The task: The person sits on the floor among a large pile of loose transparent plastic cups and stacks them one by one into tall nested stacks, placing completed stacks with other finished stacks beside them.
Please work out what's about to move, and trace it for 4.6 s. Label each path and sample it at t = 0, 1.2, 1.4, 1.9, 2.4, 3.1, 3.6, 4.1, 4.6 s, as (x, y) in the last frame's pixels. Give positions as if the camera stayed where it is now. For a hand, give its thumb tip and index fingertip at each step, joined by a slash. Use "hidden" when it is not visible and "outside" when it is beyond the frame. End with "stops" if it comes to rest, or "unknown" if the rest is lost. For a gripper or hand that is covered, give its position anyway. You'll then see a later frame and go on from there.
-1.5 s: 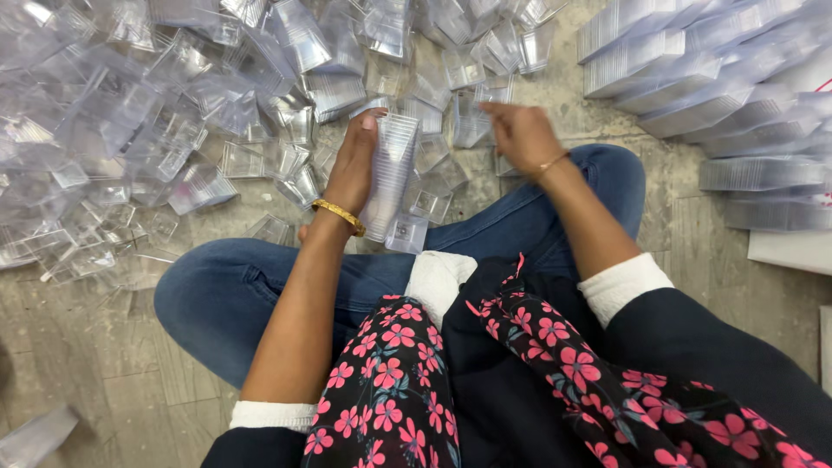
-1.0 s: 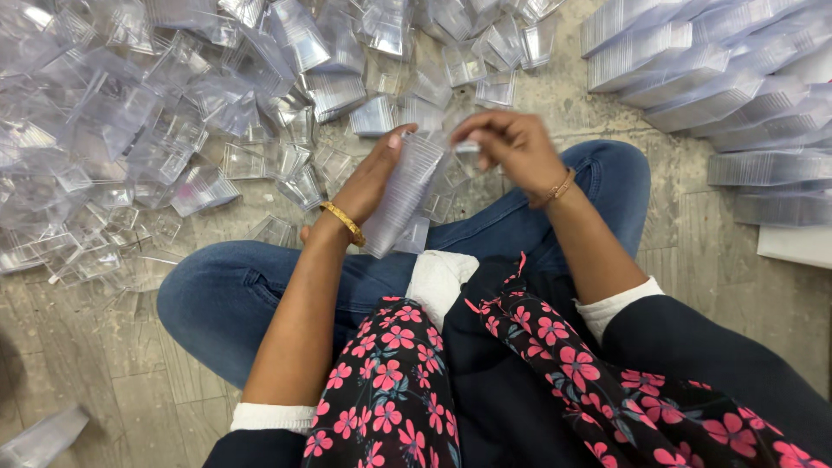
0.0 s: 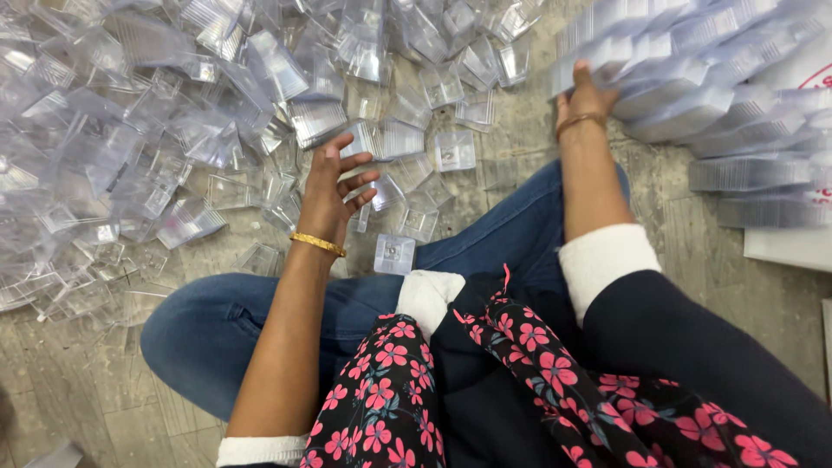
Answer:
stack of clear plastic cups: (591, 65) (611, 24) stops
stack of clear plastic cups: hidden (431, 177) (426, 187) (324, 158) (291, 143) (328, 150) (411, 193) (242, 114) (287, 115)
left hand: (330, 148)/(348, 140) (421, 184)/(420, 151) (427, 194)/(428, 156) (290, 126)/(306, 122) (256, 100)/(256, 104) (326, 114)/(314, 121) (413, 182)/(403, 162) (175, 83)/(209, 81) (241, 69)/(259, 72)
right hand: (581, 48)/(619, 59) (446, 174)/(444, 173) (443, 182)/(437, 181) (435, 229)/(391, 204) (439, 176)/(412, 149) (447, 170)/(439, 162) (446, 173)/(438, 165) (304, 258)/(265, 237) (407, 196)/(388, 181)

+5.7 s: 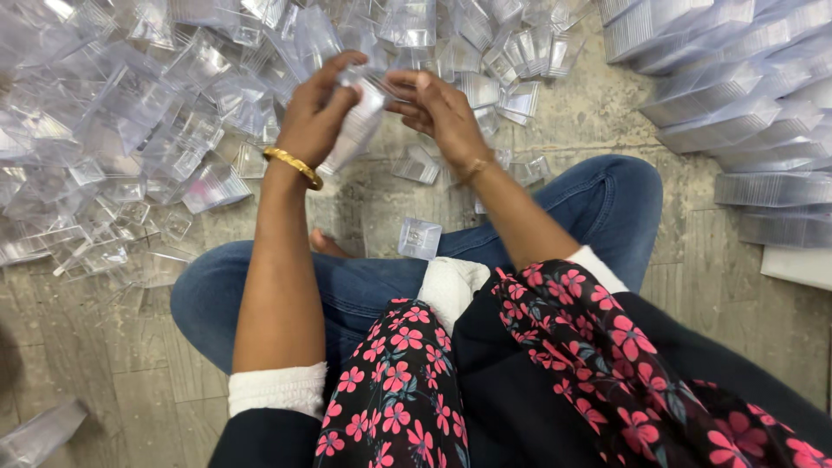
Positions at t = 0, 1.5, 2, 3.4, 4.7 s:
stack of clear plastic cups: (354, 124) (351, 156) (402, 179) (405, 173) (386, 163)
left hand: (360, 92)/(365, 57) (336, 102)/(346, 105) (420, 149)/(429, 121) (417, 145)/(418, 124) (375, 100)/(381, 106)
right hand: (415, 79)/(391, 83) (409, 172)/(405, 152) (443, 152)/(440, 172) (535, 157)/(544, 124) (451, 91)/(480, 77)

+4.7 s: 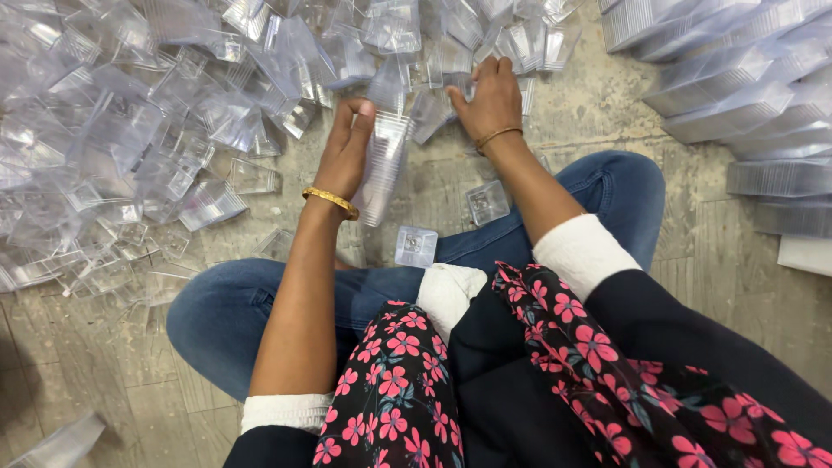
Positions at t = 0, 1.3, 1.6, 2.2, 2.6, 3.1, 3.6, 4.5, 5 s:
stack of clear plastic cups: (383, 166) (402, 135) (393, 152) (396, 152) (398, 151) (555, 112) (651, 27) stops
tall stack of clear plastic cups: (790, 216) (790, 216) (790, 216) (790, 216) (790, 216) (790, 216) (790, 216) (790, 216) (798, 185)
tall stack of clear plastic cups: (779, 178) (779, 178) (779, 178) (779, 178) (779, 178) (779, 178) (779, 178) (779, 178) (783, 144)
left hand: (369, 104)/(375, 109) (359, 103)/(347, 58) (337, 98)/(387, 77) (361, 113)/(377, 72) (372, 135)/(375, 79) (390, 109)/(393, 80) (350, 103)/(366, 89) (353, 119)/(356, 100) (344, 117)/(353, 107)
right hand: (447, 87)/(477, 71) (408, 208)/(438, 149) (401, 229)/(436, 139) (407, 234)/(465, 125) (392, 224)/(434, 131) (599, 98)/(571, 87) (664, 38)/(626, 57) (669, 111)/(664, 117) outside

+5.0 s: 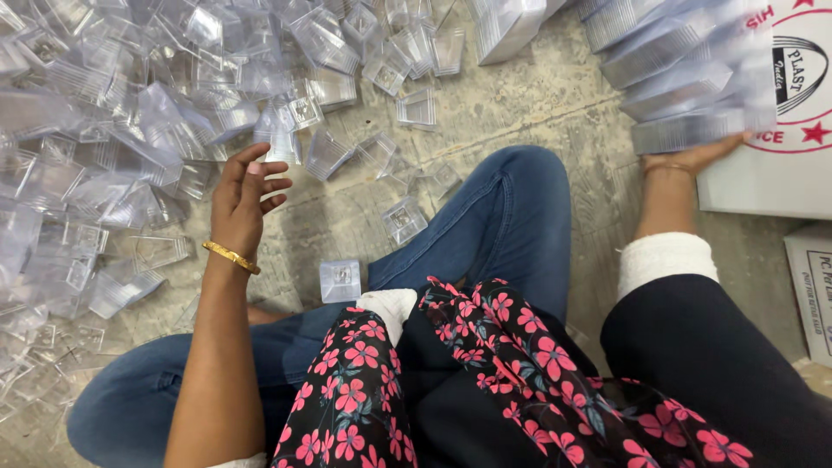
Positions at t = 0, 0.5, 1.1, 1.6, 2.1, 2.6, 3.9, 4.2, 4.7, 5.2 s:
stack of clear plastic cups: (510, 29) (510, 29) (510, 2) (485, 6) stops
stack of clear plastic cups: hidden hidden hidden hidden (330, 204) (353, 208) (299, 196) (333, 198) (337, 200) (332, 219)
tall stack of clear plastic cups: (702, 130) (628, 25) (645, 42) stops
tall stack of clear plastic cups: (682, 94) (665, 69) (629, 19) stops
small bunch of nested clear cups: (416, 108) (416, 108) (416, 108) (380, 125) hidden hidden hidden hidden hidden hidden
small bunch of nested clear cups: hidden hidden hidden (295, 129) (295, 129) (295, 129) (350, 159) (383, 165) hidden hidden
small bunch of nested clear cups: hidden hidden hidden hidden hidden hidden (381, 99) (381, 99) (379, 100) (361, 158)
left hand: (256, 161)/(266, 147) (256, 160)/(268, 148) (264, 155)/(268, 138) (300, 161)/(305, 145) (318, 166)/(326, 162) (355, 180)/(353, 178) (268, 146)/(273, 154) (320, 169)/(312, 178) (324, 168)/(331, 157) (325, 175)/(317, 143)
right hand: (778, 130)/(739, 92) outside (484, 40)/outside (416, 123)/(407, 111) (387, 191)/(384, 171) (376, 178)/(374, 164) (368, 144)/(367, 138) (399, 145)/(399, 148) (390, 116)/(390, 111) (373, 142)/(369, 143)

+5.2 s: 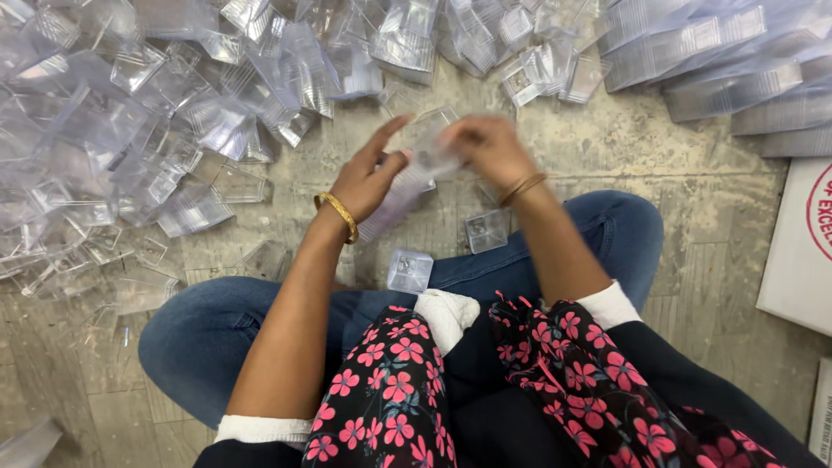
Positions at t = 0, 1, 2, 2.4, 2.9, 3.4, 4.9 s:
stack of clear plastic cups: (394, 202) (400, 194) (399, 200) (416, 206) (414, 202) (418, 194) hidden
left hand: (404, 157)/(404, 122) (411, 152)/(413, 137) (415, 151)/(413, 147) (431, 170)/(435, 151) (419, 152)/(440, 137) (403, 137)/(437, 139) unknown
right hand: (453, 138)/(448, 137) (554, 6)/outside (516, 155)/(516, 144) (506, 136)/(500, 132) (553, 132)/(555, 118) (482, 183)/(467, 135) (571, 110)/(565, 105)

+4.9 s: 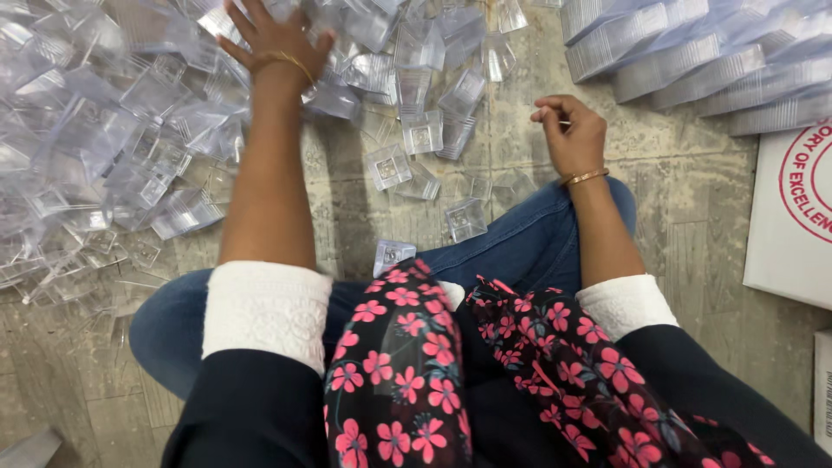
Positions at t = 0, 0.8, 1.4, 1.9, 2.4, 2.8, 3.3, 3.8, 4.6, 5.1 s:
stack of clear plastic cups: hidden (325, 151) (341, 154) (371, 153) (362, 174) (375, 190) (371, 196) (397, 192) (368, 161) (370, 166)
small bunch of nested clear cups: hidden hidden hidden hidden hidden (465, 133) (483, 137) (415, 165) hidden hidden
right hand: (548, 106)/(542, 102) (472, 151)/(481, 127) (404, 179)/(407, 172) (407, 137)/(404, 114) (434, 155)/(444, 106) (430, 185)/(419, 126) (491, 139)/(501, 135) (433, 190)/(424, 189) (418, 244)/(427, 202) (414, 198)/(420, 179)

